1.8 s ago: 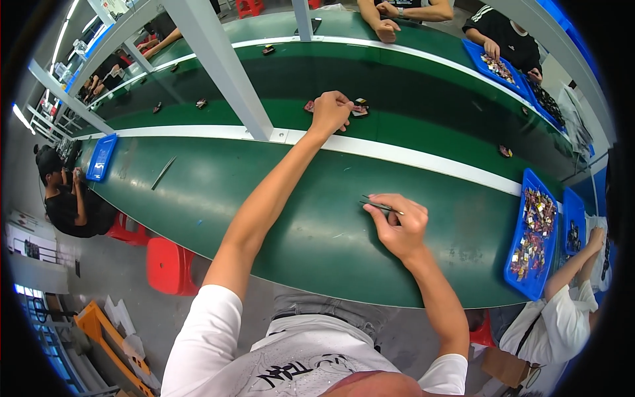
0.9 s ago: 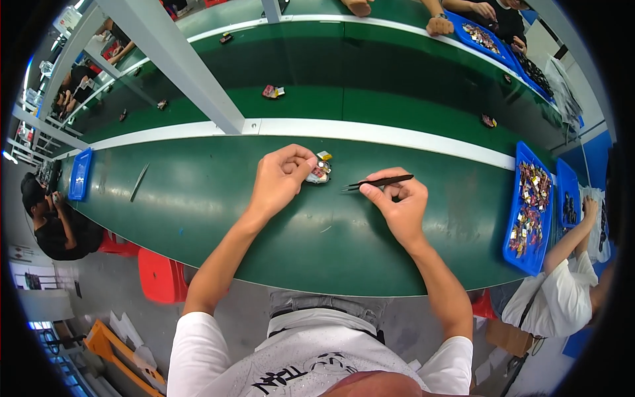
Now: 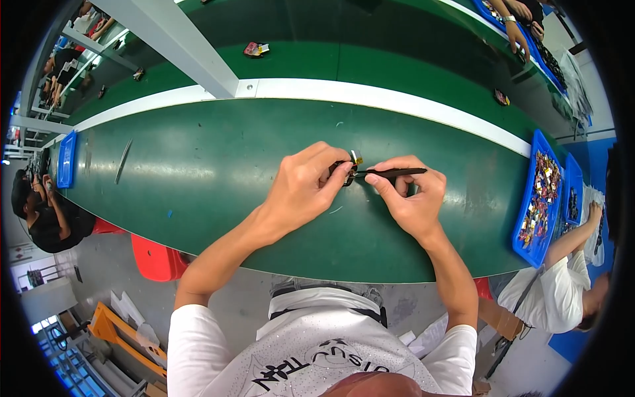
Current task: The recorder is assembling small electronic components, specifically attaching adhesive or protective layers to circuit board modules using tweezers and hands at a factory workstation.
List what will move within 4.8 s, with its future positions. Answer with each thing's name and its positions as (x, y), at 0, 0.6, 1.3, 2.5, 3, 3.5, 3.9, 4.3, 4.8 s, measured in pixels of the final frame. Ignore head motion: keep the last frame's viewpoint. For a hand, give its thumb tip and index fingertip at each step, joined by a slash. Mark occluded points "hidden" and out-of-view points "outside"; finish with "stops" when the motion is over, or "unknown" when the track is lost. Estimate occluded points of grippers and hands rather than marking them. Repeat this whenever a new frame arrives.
black tweezers: (391, 173) (398, 164) (391, 172) (401, 161) (403, 161) (403, 172) stops
small black circuit module with battery: (349, 170) (360, 169) (354, 167) (364, 168) (355, 167) (360, 169) (361, 170) (361, 172) (356, 166)
left hand: (347, 166)/(348, 160) (346, 169)/(352, 163) (343, 164)/(346, 159) (346, 171)/(352, 166) (345, 163)/(348, 152) (346, 158)/(358, 152) (349, 160)/(360, 153) (352, 170)/(360, 156) (345, 161)/(353, 150)
right hand: (372, 174)/(380, 166) (376, 170)/(383, 165) (372, 175)/(380, 165) (381, 165)/(387, 160) (382, 169)/(386, 163) (382, 173)/(390, 169) stops

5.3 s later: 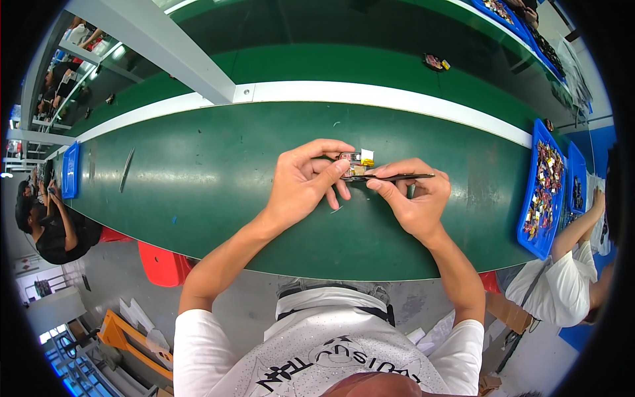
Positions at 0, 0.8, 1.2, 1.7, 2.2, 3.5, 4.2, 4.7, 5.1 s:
black tweezers: (395, 178) (386, 197) (382, 200) (386, 196) (378, 195) (374, 171) (404, 154) (397, 157) (396, 157)
small black circuit module with battery: (356, 166) (354, 172) (353, 174) (340, 176) (351, 184) (254, 47) stops
small black circuit module with battery: (436, 63) (436, 63) (436, 63) (436, 63) (436, 63) (375, 55) (364, 163) (362, 158) (363, 154)
left hand: (344, 163)/(352, 151) (347, 169)/(351, 159) (345, 166)/(349, 156) (346, 163)/(350, 154) (342, 164)/(347, 156) (364, 48)/(357, 51) (346, 150)/(341, 146) (349, 152)/(343, 145) (350, 155)/(347, 139)
right hand: (372, 179)/(380, 175) (365, 191)/(365, 193) (363, 192)/(364, 193) (366, 191)/(368, 191) (363, 190)/(362, 191) (360, 176)/(367, 170) (383, 157)/(390, 152) stops

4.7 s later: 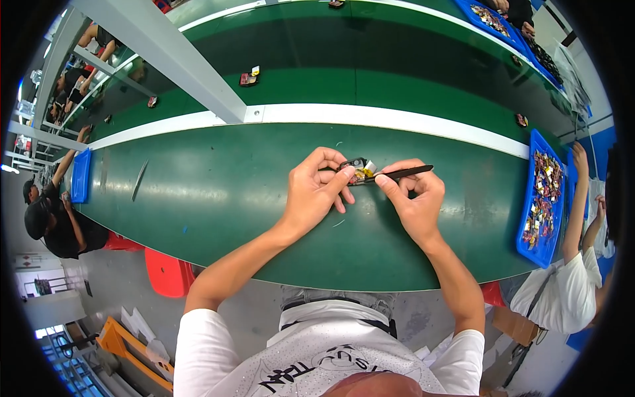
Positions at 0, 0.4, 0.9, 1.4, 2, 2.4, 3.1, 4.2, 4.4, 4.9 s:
black tweezers: (396, 174) (395, 174) (399, 171) (400, 172) (404, 172) (403, 183) (404, 187) (395, 191) (394, 193) (384, 213)
left hand: (351, 169)/(346, 164) (352, 172)/(349, 158) (355, 177)/(353, 160) (352, 174)/(357, 160) (355, 175)/(363, 161) (353, 169)/(363, 157) (352, 171)/(361, 155) (348, 170)/(358, 158) (349, 171)/(359, 159) (355, 182)/(359, 163)
right hand: (381, 178)/(386, 172) (380, 177)/(385, 171) (384, 174)/(387, 169) (382, 177)/(385, 172) (389, 176)/(392, 170) (383, 183)/(391, 178) (382, 186)/(389, 180) (376, 190)/(383, 183) (377, 191)/(382, 185) (374, 203)/(371, 203)

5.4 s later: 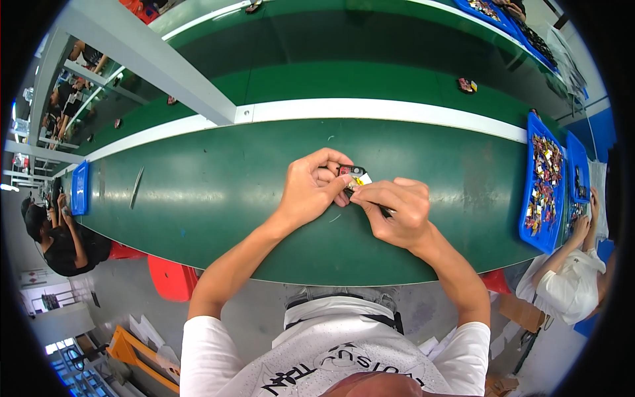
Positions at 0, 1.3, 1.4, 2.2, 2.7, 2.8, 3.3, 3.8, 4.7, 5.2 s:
black tweezers: (379, 206) (353, 197) (353, 196) (368, 188) (391, 169) (390, 171) (390, 171) (392, 166) (394, 170) (392, 177)
small black circuit module with battery: (353, 180) (268, 75) stops
small black circuit module with battery: (467, 85) (467, 85) (468, 84) (370, 149) (339, 168) (339, 168) (343, 166) (344, 166) (348, 175) (348, 176)
left hand: (348, 177)/(351, 165) (434, 71)/(418, 72) (436, 72)/(419, 72) (348, 132)/(343, 132) (342, 163)/(342, 159) (345, 165)/(346, 160) (346, 165)/(346, 160) (347, 167)/(346, 161) (347, 166)/(352, 167) (346, 168)/(354, 169)
right hand: (361, 195)/(360, 197) (345, 196)/(351, 194) (345, 196)/(352, 194) (357, 190)/(362, 186) (376, 170)/(383, 165) (374, 173)/(380, 168) (373, 174)/(378, 168) (373, 172)/(376, 167) (374, 176)/(378, 170) (372, 182)/(378, 177)

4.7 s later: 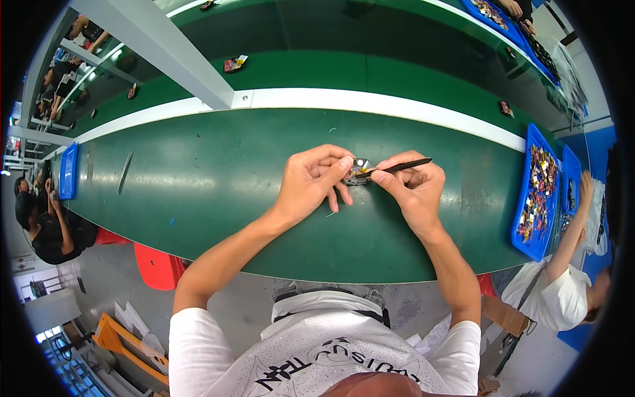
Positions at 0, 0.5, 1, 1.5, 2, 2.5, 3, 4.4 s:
black tweezers: (396, 168) (394, 174) (391, 180) (389, 179) (387, 194) (381, 206) (391, 177) (359, 185)
small black circuit module with battery: (358, 172) (358, 173) (358, 173) (357, 170) (357, 175) (355, 170) (357, 149) (269, 61)
small black circuit module with battery: (506, 108) (506, 108) (506, 108) (506, 108) (506, 108) (506, 108) (506, 108) (440, 82)
left hand: (348, 160)/(353, 161) (348, 162)/(355, 163) (346, 160)/(354, 160) (344, 159)/(351, 156) (346, 160)/(352, 158) (350, 165)/(354, 154) (350, 139)/(352, 134) (445, 75)/(433, 73)
right hand: (375, 172)/(379, 167) (373, 178)/(379, 173) (370, 180)/(377, 176) (369, 181)/(377, 172) (366, 189)/(369, 188) (366, 192)/(363, 191) (377, 171)/(383, 170) (348, 184)/(354, 179)

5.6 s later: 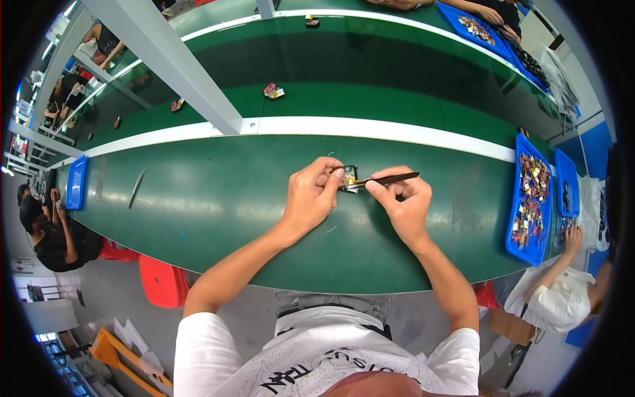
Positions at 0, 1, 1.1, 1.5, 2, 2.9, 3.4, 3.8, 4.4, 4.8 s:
black tweezers: (385, 180) (390, 177) (390, 178) (391, 179) (390, 188) (387, 190) (386, 195) (384, 202) (373, 209) (377, 183)
small black circuit module with battery: (348, 180) (355, 179) (355, 180) (357, 181) (358, 184) (355, 182) (353, 181) (354, 183) (355, 187) (318, 97)
left hand: (341, 173)/(341, 170) (347, 179)/(348, 170) (347, 179)/(348, 170) (349, 177)/(351, 170) (347, 175)/(353, 173) (346, 176)/(351, 172) (345, 175)/(350, 171) (346, 175)/(352, 173) (348, 185)/(350, 177) (312, 96)/(304, 90)
right hand: (369, 184)/(375, 178) (374, 183)/(377, 178) (374, 182)/(377, 177) (374, 183)/(377, 178) (371, 189)/(376, 185) (370, 191)/(375, 185) (367, 195)/(371, 189) (367, 197)/(371, 197) (361, 202)/(362, 201) (365, 184)/(372, 178)

